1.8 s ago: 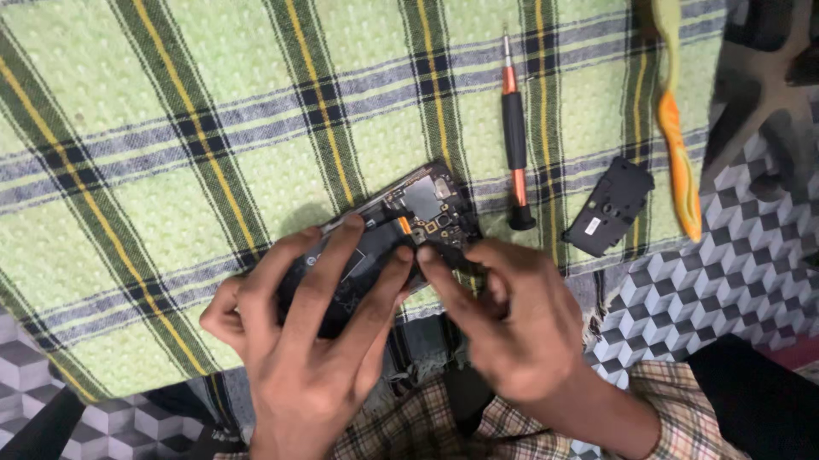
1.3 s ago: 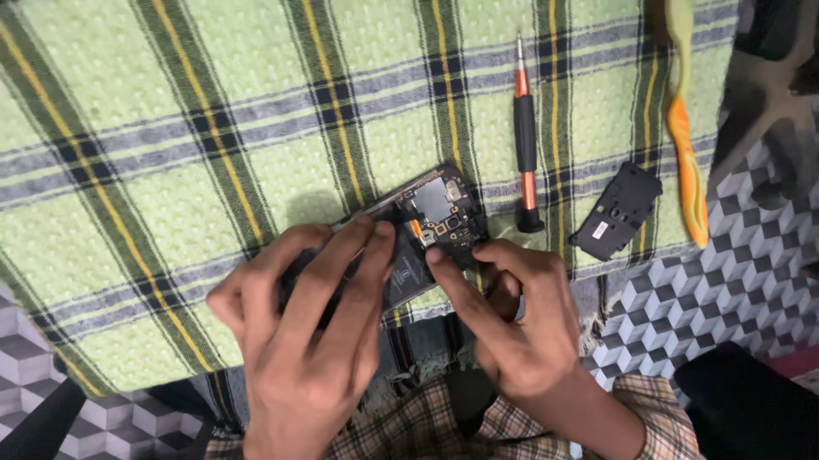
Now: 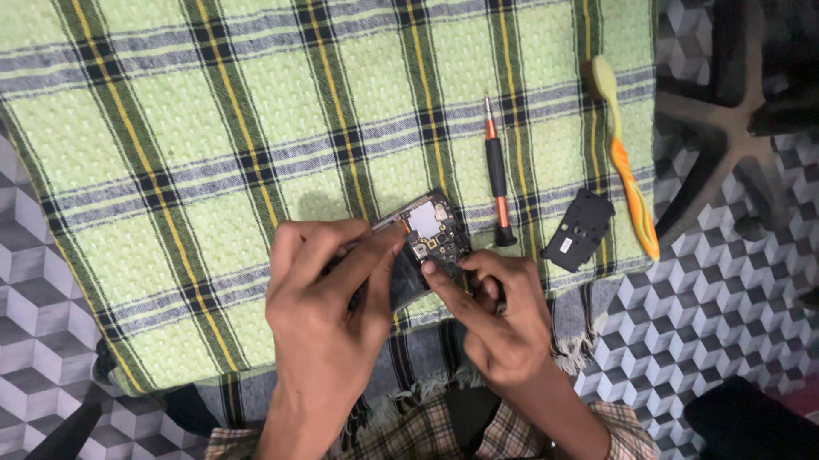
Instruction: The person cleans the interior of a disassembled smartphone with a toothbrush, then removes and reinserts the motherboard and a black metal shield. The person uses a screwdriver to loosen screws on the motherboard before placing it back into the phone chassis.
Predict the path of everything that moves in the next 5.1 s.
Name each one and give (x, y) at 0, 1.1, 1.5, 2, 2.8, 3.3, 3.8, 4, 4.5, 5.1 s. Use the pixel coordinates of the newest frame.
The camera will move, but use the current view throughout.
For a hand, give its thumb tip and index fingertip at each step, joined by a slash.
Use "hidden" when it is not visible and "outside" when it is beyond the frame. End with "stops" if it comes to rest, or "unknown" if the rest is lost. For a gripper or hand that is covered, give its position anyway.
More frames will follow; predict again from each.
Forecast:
opened black smartphone: (386, 262) (389, 264) (388, 261) (384, 263) (386, 260) (385, 265) (389, 262) (384, 265) (389, 278) (390, 268)
left hand: (387, 257)/(394, 226) (383, 266)/(398, 224) (389, 260)/(390, 222) (376, 250)/(399, 223) (376, 272)/(393, 230) (370, 275)/(395, 232) (393, 244)/(396, 203) (380, 204)/(401, 206) (362, 191)/(415, 192) (397, 208)/(418, 209)
right hand: (478, 290)/(433, 268) (493, 286)/(456, 266) (490, 283)/(453, 265) (488, 284)/(451, 267) stops

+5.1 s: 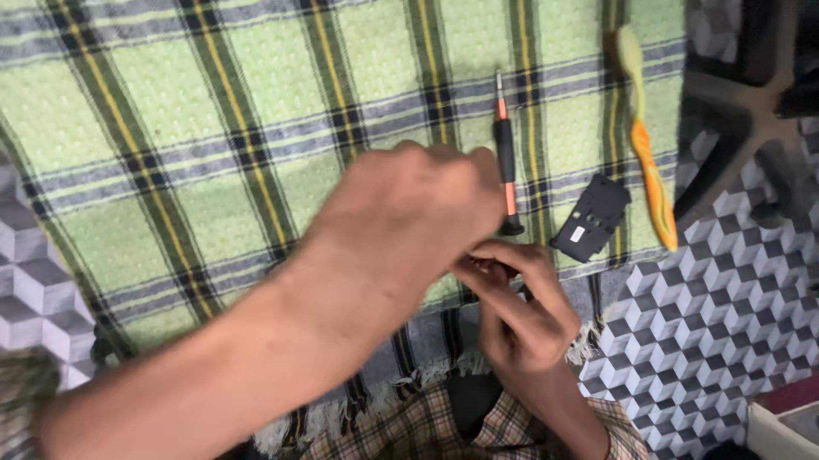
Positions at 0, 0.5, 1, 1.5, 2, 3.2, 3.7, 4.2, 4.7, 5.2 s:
opened black smartphone: (394, 257) (396, 247) (387, 252) (381, 253) (378, 253) (374, 250) (377, 243) (372, 244) (380, 234) (375, 241)
left hand: (402, 193)/(424, 193) (400, 282)/(397, 193) (395, 311)/(380, 223) (394, 307)/(386, 238) (391, 306)/(383, 235) (379, 314)/(373, 227) (369, 318)/(380, 224) (378, 306)/(390, 210) (372, 317)/(409, 221) (390, 302)/(407, 249)
right hand: (485, 271)/(454, 257) (472, 262)/(418, 226) (463, 278)/(407, 215) (490, 271)/(419, 221) (484, 257)/(414, 219) (467, 273)/(409, 202) (488, 310)/(439, 255) (481, 315)/(437, 251) (516, 282)/(476, 227) (483, 293)/(437, 241)

